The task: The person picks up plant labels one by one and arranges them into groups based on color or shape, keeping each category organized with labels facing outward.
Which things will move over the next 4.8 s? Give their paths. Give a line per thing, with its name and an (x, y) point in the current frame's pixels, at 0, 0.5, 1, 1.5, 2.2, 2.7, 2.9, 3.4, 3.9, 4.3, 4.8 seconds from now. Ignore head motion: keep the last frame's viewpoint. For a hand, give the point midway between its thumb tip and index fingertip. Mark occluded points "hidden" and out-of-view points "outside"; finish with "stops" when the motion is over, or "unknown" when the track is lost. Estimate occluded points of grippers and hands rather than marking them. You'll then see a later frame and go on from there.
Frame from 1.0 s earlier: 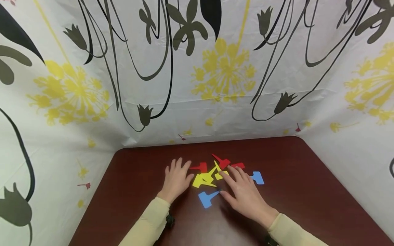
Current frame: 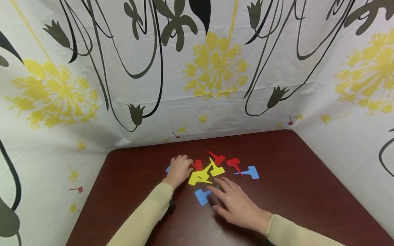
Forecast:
red T-shaped plant label: (197, 165) (197, 166) (197, 163) (197, 161) (202, 173) (202, 176) (203, 179) (202, 190) (201, 196) (194, 198) (179, 206)
left hand: (196, 168) (197, 168) (196, 166) (195, 164) (204, 175) (204, 180) (200, 182) (203, 188) (202, 195) (196, 198) (180, 206)
right hand: (214, 198) (212, 198) (211, 189) (213, 178) (213, 173) (213, 175) (214, 178) (210, 186) (209, 192) (206, 190) (215, 197)

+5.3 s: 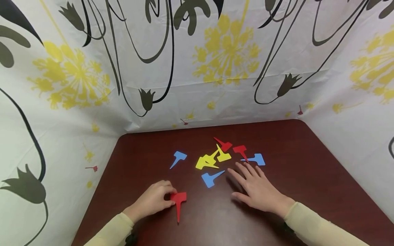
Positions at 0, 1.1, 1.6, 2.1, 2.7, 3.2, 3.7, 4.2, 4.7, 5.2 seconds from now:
left hand: (181, 200) (174, 195) (181, 176) (206, 152) (220, 143) (220, 140) (222, 144) (224, 147) (224, 148) (217, 151)
right hand: (234, 182) (238, 179) (237, 174) (238, 158) (239, 154) (238, 155) (237, 154) (238, 151) (237, 144) (229, 147)

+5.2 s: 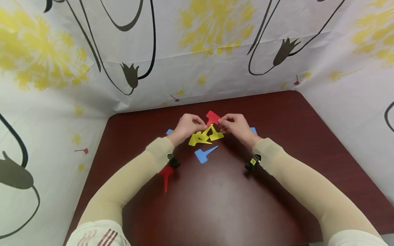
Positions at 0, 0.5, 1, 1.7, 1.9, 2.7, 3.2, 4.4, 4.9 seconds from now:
red T-shaped plant label: (212, 119) (209, 123) (209, 123) (209, 126) (210, 129) (207, 149) (196, 159) (181, 175) (180, 176)
left hand: (209, 127) (207, 134) (208, 134) (209, 136) (209, 137) (204, 144) (194, 154) (175, 160) (175, 160)
right hand: (222, 122) (219, 126) (217, 125) (215, 128) (215, 131) (213, 146) (204, 154) (192, 167) (191, 168)

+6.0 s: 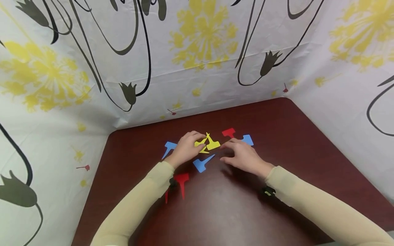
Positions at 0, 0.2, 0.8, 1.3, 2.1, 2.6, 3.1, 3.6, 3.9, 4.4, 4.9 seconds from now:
red T-shaped plant label: (230, 134) (230, 134) (230, 134) (227, 137) (222, 142) (210, 171) (200, 178) (194, 175) (194, 174) (194, 174) (197, 181)
left hand: (210, 141) (216, 139) (241, 143) (242, 144) (233, 159) (219, 193) (207, 198) (201, 194) (201, 195) (202, 195) (216, 161)
right hand: (224, 154) (232, 153) (251, 159) (260, 160) (256, 160) (249, 160) (246, 162) (241, 157) (238, 159) stops

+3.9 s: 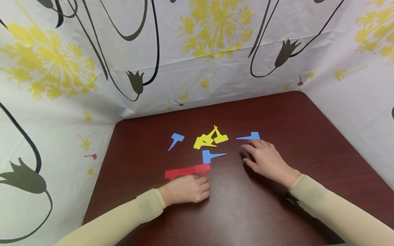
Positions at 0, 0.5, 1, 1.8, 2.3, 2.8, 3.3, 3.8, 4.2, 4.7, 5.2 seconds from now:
blue T-shaped plant label: (209, 156) (209, 156) (209, 156) (231, 156) (231, 155) (231, 153) (231, 161) (230, 162) (224, 165) (220, 166) (219, 167)
left hand: (207, 188) (209, 189) (224, 155) (228, 157) (233, 154) (236, 167) (236, 180) (226, 171) (215, 162) (218, 165) (219, 167)
right hand: (247, 154) (248, 154) (249, 155) (250, 158) (249, 154) (240, 153) (236, 158) (235, 160) (231, 161) (228, 163) (227, 164)

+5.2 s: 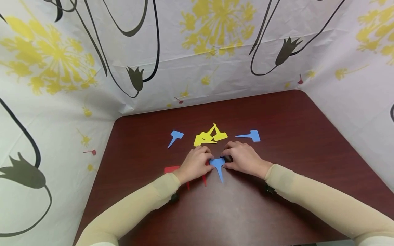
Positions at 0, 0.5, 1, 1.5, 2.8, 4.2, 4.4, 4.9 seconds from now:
blue T-shaped plant label: (176, 136) (176, 136) (176, 136) (176, 136) (168, 131) (197, 132) (204, 136) (216, 142)
left hand: (218, 164) (216, 164) (190, 139) (175, 142) (170, 145) (200, 147) (206, 151) (218, 159)
right hand: (226, 162) (225, 162) (231, 159) (239, 157) (245, 154) (229, 141) (227, 140) (226, 144)

